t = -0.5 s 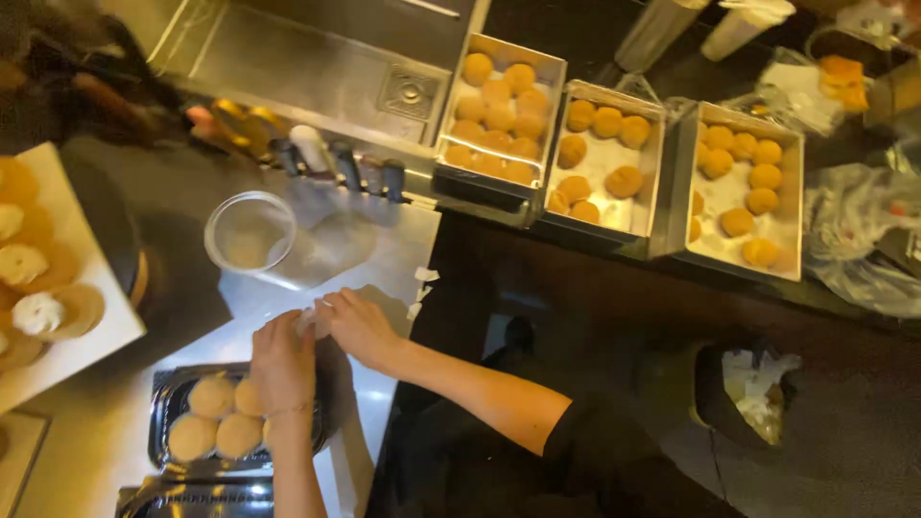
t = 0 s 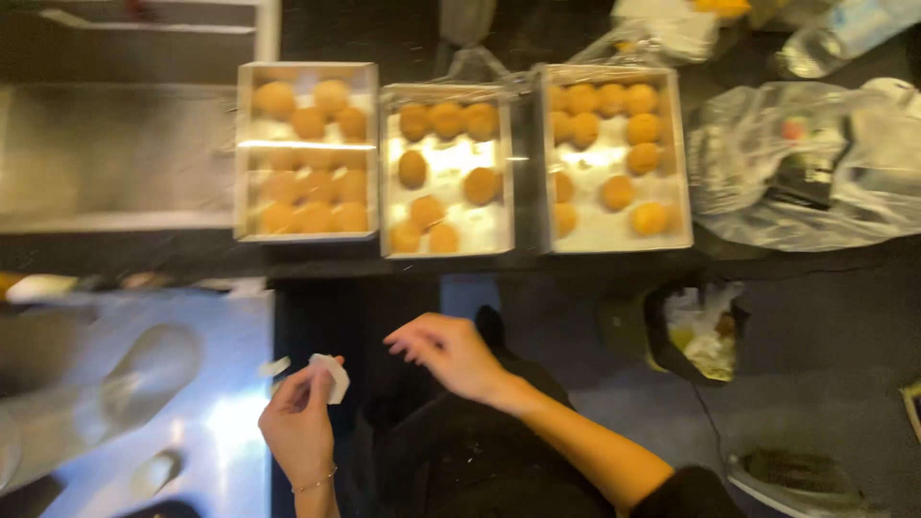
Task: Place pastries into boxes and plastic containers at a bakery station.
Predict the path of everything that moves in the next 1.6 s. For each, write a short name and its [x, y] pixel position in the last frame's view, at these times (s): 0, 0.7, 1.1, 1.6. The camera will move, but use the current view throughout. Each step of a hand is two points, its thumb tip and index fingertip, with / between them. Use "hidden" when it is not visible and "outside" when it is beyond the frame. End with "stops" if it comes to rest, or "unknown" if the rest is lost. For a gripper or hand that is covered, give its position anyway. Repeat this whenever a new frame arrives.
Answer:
small white paper liner: [331, 377] [517, 296] [514, 265] [472, 280]
left hand: [324, 369]/[324, 364] [517, 292]/[505, 286] [512, 264]/[510, 283] [471, 281]/[477, 280]
right hand: [411, 338]/[397, 339] [688, 145]/[697, 130] [644, 120]/[655, 110] [603, 116]/[625, 83]

